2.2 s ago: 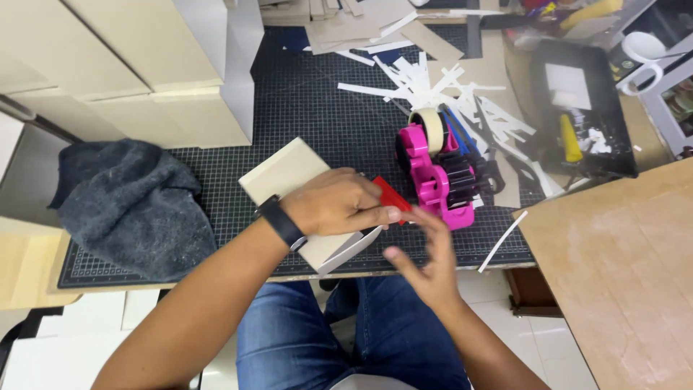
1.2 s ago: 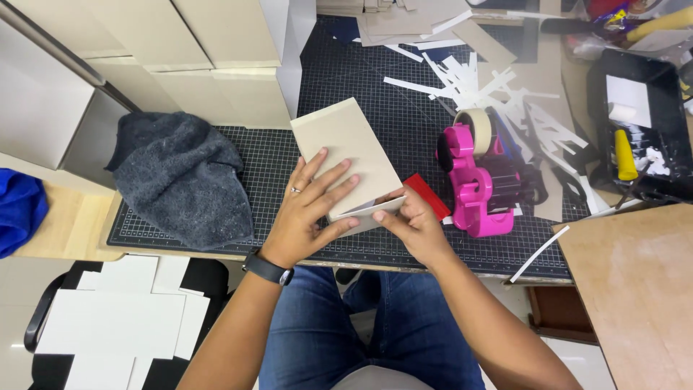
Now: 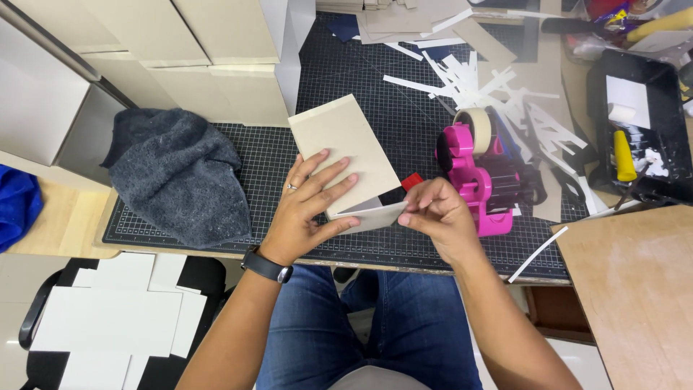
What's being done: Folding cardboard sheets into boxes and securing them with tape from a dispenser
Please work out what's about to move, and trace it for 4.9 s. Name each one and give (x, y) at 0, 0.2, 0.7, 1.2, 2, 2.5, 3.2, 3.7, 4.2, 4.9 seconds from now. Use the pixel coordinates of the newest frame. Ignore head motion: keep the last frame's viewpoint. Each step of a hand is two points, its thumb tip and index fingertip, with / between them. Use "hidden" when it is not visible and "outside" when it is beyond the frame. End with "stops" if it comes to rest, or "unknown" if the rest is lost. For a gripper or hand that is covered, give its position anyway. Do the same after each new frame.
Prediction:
beige cardboard box: (346, 163) (348, 162) (349, 161) (343, 161) (341, 167) (350, 164) (354, 159) (354, 159) (357, 157) (360, 157)
left hand: (362, 222)/(358, 179) (362, 222)/(358, 177) (364, 218)/(360, 172) (337, 217)/(346, 170) (323, 198)/(343, 174) (359, 228)/(355, 177) (362, 213)/(362, 181) (362, 210)/(365, 181) (364, 208)/(371, 178) (366, 209)/(372, 173)
right hand: (401, 222)/(420, 207) (393, 216)/(417, 182) (413, 198)/(449, 164) (220, 237)/(213, 200) (261, 263)/(264, 225) (400, 225)/(411, 190) (400, 195)/(399, 175) (397, 194)/(400, 176) (397, 195)/(399, 176) (401, 196)/(405, 180)

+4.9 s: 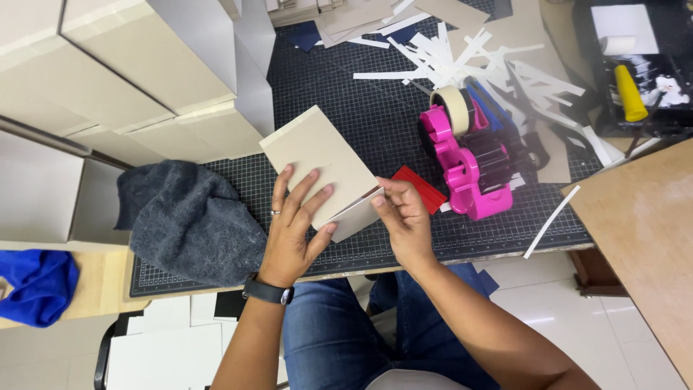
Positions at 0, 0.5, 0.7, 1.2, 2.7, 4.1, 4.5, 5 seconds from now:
right hand: (377, 199)/(378, 181) (374, 197)/(378, 178) (374, 197)/(378, 178) (372, 198)/(377, 179) (373, 198)/(378, 184) (374, 196)/(380, 184) (373, 196)/(380, 183) (428, 183)/(440, 164)

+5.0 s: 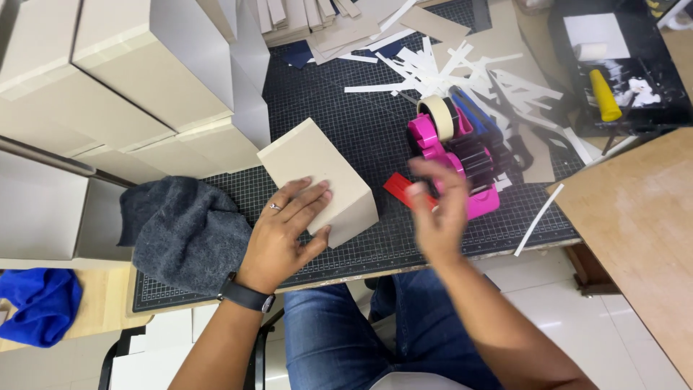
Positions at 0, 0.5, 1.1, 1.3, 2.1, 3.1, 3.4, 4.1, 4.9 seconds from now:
piece of masking tape: hidden hidden (480, 176) (481, 177) (356, 226) (330, 223) stops
left hand: (332, 224)/(333, 198) (331, 224)/(332, 199) (329, 225)/(332, 199) (325, 224)/(323, 195) (326, 223)/(318, 194) (330, 226)/(331, 204) (330, 227)/(334, 201) (316, 240)/(328, 196) (317, 220)/(326, 197)
right hand: (415, 185)/(425, 167) (495, 125)/(480, 130) (498, 117)/(510, 127) (486, 166)/(496, 164) (372, 242)/(367, 229) (344, 242)/(332, 226) (343, 241)/(332, 227) (330, 230)/(331, 232) (332, 228)/(331, 234)

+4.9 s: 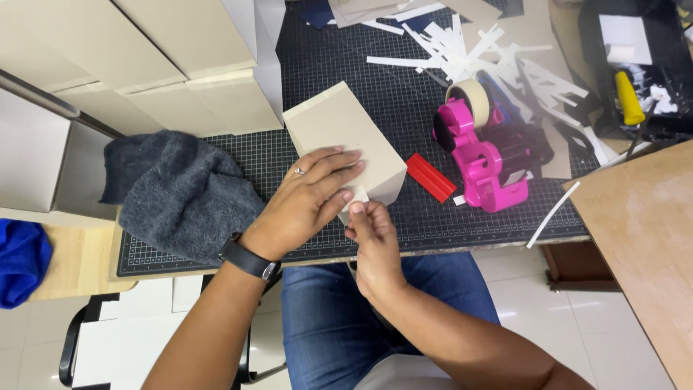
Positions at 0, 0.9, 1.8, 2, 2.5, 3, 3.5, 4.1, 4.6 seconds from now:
beige cardboard box: (345, 147) (347, 150) (350, 154) (351, 154) (355, 157) (351, 175) (349, 172) (353, 171) (353, 168)
piece of masking tape: (355, 196) (355, 195) hidden hidden (354, 197) (366, 214) stops
piece of masking tape: hidden hidden hidden hidden hidden (515, 157) (512, 156) (515, 146) (394, 183)
left hand: (353, 194)/(363, 170) (364, 200)/(369, 169) (379, 207)/(368, 170) (369, 186)/(368, 170) (357, 150)/(358, 141) (336, 159)/(297, 122) (377, 177)/(386, 169) (379, 178)/(391, 168) (387, 169)/(388, 164)
right hand: (356, 205)/(354, 211) (360, 209)/(355, 209) (566, 158)/(572, 149) (558, 129)/(540, 125) (517, 117)/(510, 122) (530, 128)/(538, 133) (526, 151)/(529, 149) (526, 143)/(530, 142) (417, 195)/(405, 184)

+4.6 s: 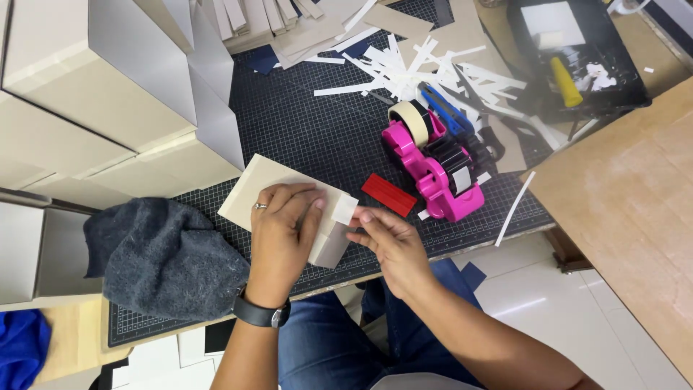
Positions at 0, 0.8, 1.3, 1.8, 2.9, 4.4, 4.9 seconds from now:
piece of masking tape: hidden hidden hidden hidden (462, 181) (334, 223) (332, 227)
left hand: (320, 203)/(324, 197) (340, 198)/(324, 195) (331, 207)/(326, 201) (344, 209)/(327, 196) (332, 184)/(321, 192) (315, 224)/(314, 214) (320, 227)/(316, 213)
right hand: (364, 218)/(353, 209) (361, 214)/(349, 206) (348, 207)/(349, 211) (356, 193)/(360, 182) (384, 209)/(376, 202) (352, 232)/(346, 222) (351, 233)/(345, 223)

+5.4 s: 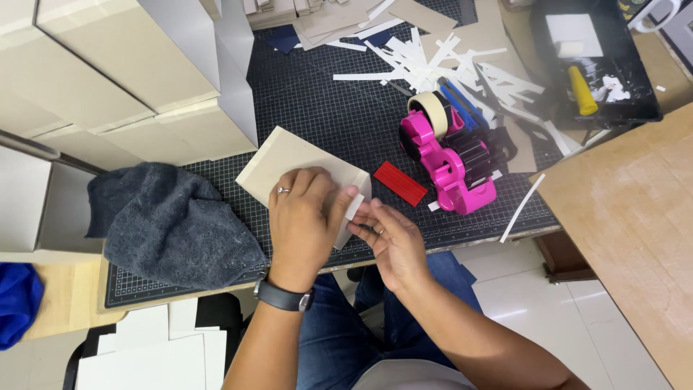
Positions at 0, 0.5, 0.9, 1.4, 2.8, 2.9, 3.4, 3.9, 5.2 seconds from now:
beige cardboard box: (304, 184) (305, 181) (304, 182) (300, 184) (324, 167) (318, 157) (317, 177) stops
red plastic scraper: (400, 183) (395, 183) (393, 195) (347, 195) (449, 162) (413, 181) (337, 235) (329, 229) (345, 222)
left hand: (355, 190)/(335, 194) (359, 214)/(339, 191) (362, 207)/(337, 190) (346, 237)/(312, 178) (339, 212)/(335, 203) (351, 221)/(347, 212) (359, 229)/(364, 219) stops
right hand: (375, 203)/(361, 203) (390, 202)/(398, 180) (394, 210)/(398, 183) (357, 203)/(350, 176) (448, 166)/(460, 127) (409, 185)/(415, 147) (355, 241)/(348, 211) (344, 234)/(337, 203) (363, 231)/(352, 198)

